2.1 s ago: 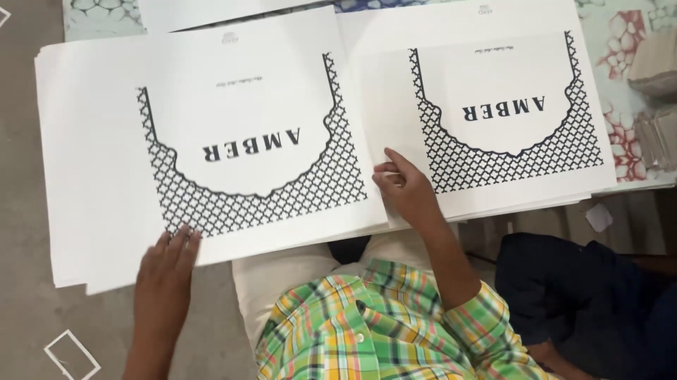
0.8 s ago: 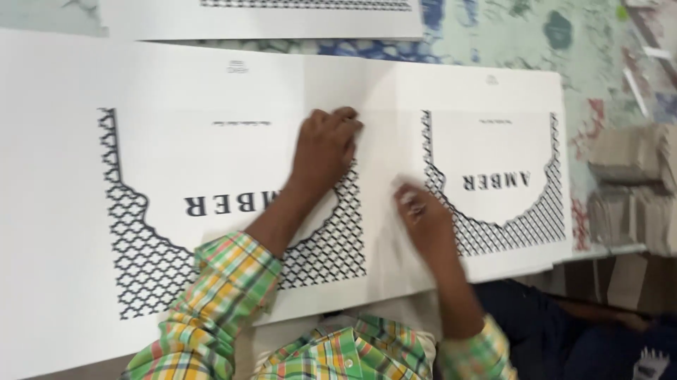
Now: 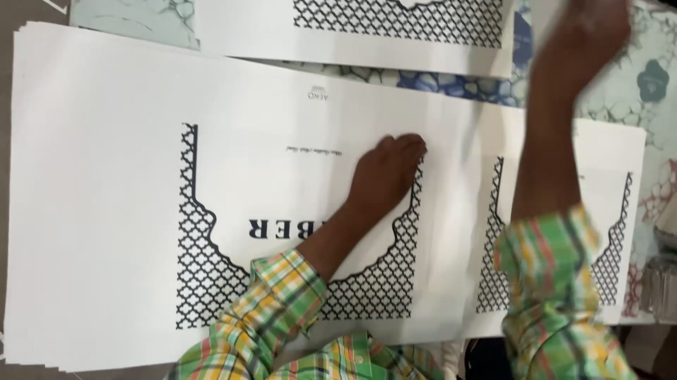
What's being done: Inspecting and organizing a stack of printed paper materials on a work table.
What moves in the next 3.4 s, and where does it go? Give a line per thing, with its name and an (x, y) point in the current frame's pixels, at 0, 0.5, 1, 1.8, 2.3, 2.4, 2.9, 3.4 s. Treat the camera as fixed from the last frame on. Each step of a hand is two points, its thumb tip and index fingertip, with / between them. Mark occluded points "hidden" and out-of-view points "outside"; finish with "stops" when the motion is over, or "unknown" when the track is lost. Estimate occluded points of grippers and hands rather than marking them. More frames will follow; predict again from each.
white AMBER printed sheet: hidden (583, 245) (539, 264) (528, 256) stops
left hand: (413, 165)/(421, 155) (408, 171)/(415, 149) (401, 167)/(418, 146) (389, 164)/(414, 134) (390, 167)/(413, 141) (395, 166)/(413, 140) (413, 176)/(417, 143) (411, 177)/(413, 140)
right hand: (580, 9)/(575, 16) (517, 315)/(510, 301) (467, 327)/(460, 321) (460, 324)/(459, 316) (458, 321)/(457, 316) (457, 320)/(454, 316) (458, 323)/(456, 318) (461, 331)/(451, 325)

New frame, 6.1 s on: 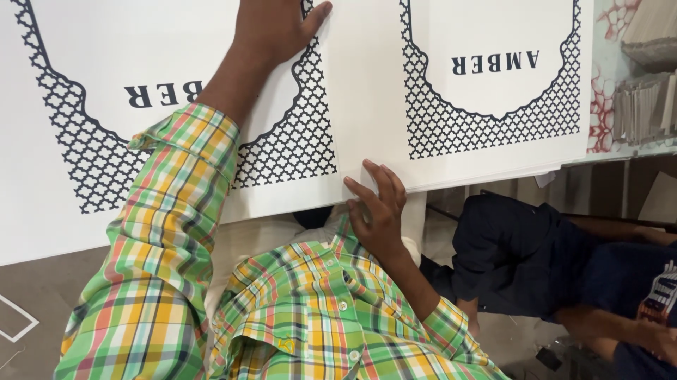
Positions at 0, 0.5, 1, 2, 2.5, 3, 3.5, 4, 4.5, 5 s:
white AMBER printed sheet: hidden hidden hidden hidden hidden hidden (174, 119) (167, 119) (182, 106) (182, 106)
right hand: (351, 200)/(348, 181) (354, 205)/(346, 182) (354, 197)/(348, 181) (360, 175)/(356, 164) (357, 173)/(351, 161) (359, 174)/(354, 165) (357, 163)/(367, 133) (339, 156)/(357, 125) (343, 150)/(361, 121) (351, 151)/(343, 134)

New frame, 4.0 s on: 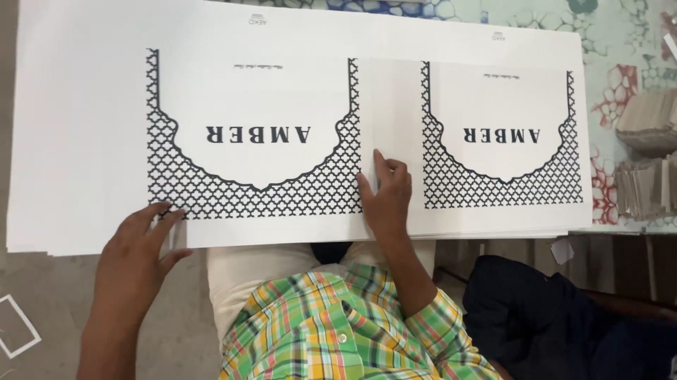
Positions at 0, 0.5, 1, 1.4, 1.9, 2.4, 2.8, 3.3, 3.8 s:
white AMBER printed sheet: (222, 129) (237, 119) stops
white AMBER printed sheet: hidden hidden hidden hidden hidden hidden (563, 81) (493, 138) (482, 133)
left hand: (189, 250)/(178, 212) (381, 144)/(385, 127) (402, 127)/(388, 113) (384, 85)/(360, 98) (393, 83)/(370, 85) (399, 99)/(366, 99) (374, 88)/(371, 61) (359, 83)/(359, 54) (357, 78)/(363, 55)
right hand: (359, 178)/(377, 153) (363, 172)/(382, 148) (371, 172)/(365, 157) (380, 168)/(372, 153) unknown

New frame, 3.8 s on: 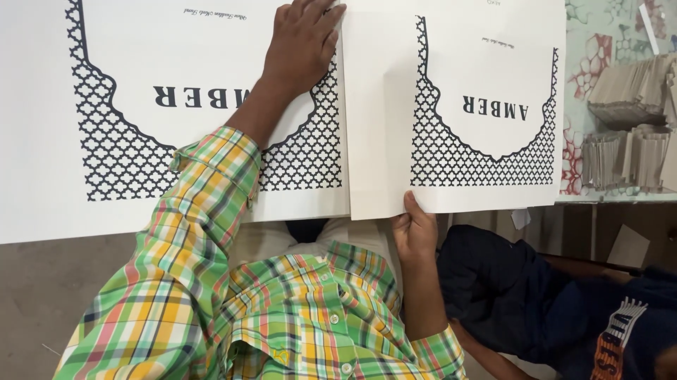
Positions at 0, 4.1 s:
white AMBER printed sheet: (463, 102) (477, 119)
left hand: (334, 33)/(341, 5) (347, 92)/(334, 35)
right hand: (410, 195)/(412, 183) (360, 196)/(356, 179)

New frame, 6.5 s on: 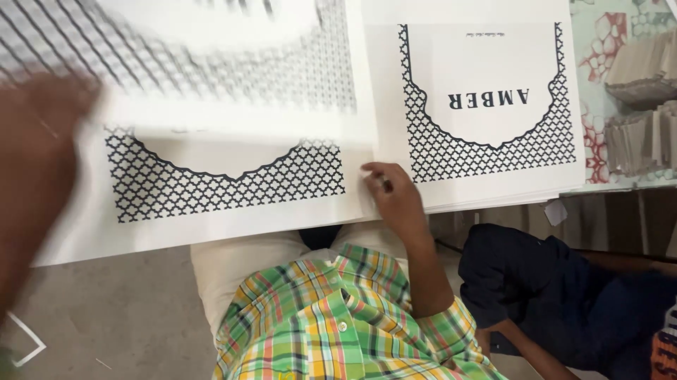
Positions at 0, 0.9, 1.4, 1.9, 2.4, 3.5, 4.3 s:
white AMBER printed sheet: (185, 37) (201, 121) (201, 109) stops
left hand: (106, 137)/(113, 128) (211, 254)/(192, 213) (350, 80)/(345, 51) (351, 74)/(347, 43) (352, 74)/(351, 49) (355, 74)/(356, 56) (355, 72)/(347, 68)
right hand: (366, 178)/(367, 168) (349, 168)/(367, 132) (351, 164)/(369, 126) (362, 146)/(370, 124) (362, 152)/(370, 130) stops

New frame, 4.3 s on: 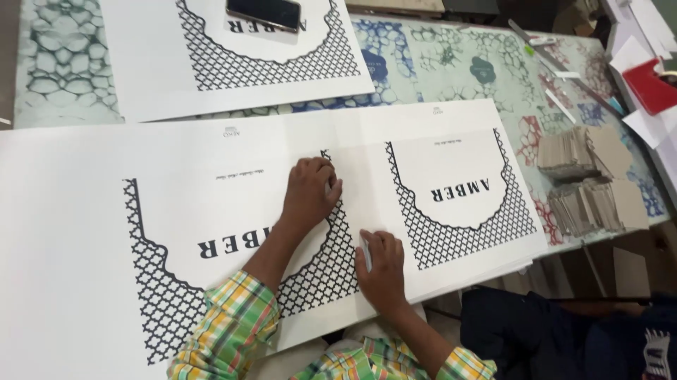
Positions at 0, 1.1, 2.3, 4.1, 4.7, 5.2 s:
left hand: (340, 184)/(333, 182) (338, 181)/(337, 175) (339, 181)/(338, 175) (345, 181)/(346, 173) (338, 185)/(333, 160) (337, 185)/(336, 161)

